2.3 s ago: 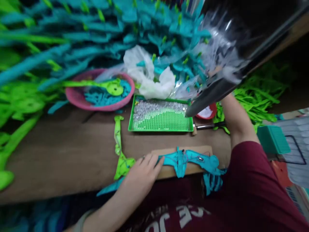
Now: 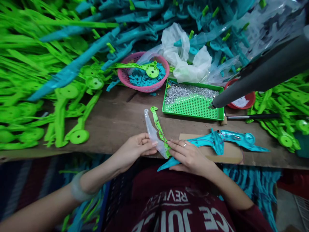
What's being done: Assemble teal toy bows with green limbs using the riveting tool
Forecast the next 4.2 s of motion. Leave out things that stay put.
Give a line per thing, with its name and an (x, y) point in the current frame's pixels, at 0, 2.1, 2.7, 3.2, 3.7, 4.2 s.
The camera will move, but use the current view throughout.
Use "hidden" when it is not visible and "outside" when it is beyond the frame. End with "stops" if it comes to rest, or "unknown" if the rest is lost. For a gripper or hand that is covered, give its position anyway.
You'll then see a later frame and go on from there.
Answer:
translucent plastic limb insert: (153, 134) (124, 168) (124, 168) (124, 168) (151, 141) (155, 136)
green plastic bow limb half: hidden hidden hidden (162, 131) (169, 125) (167, 123)

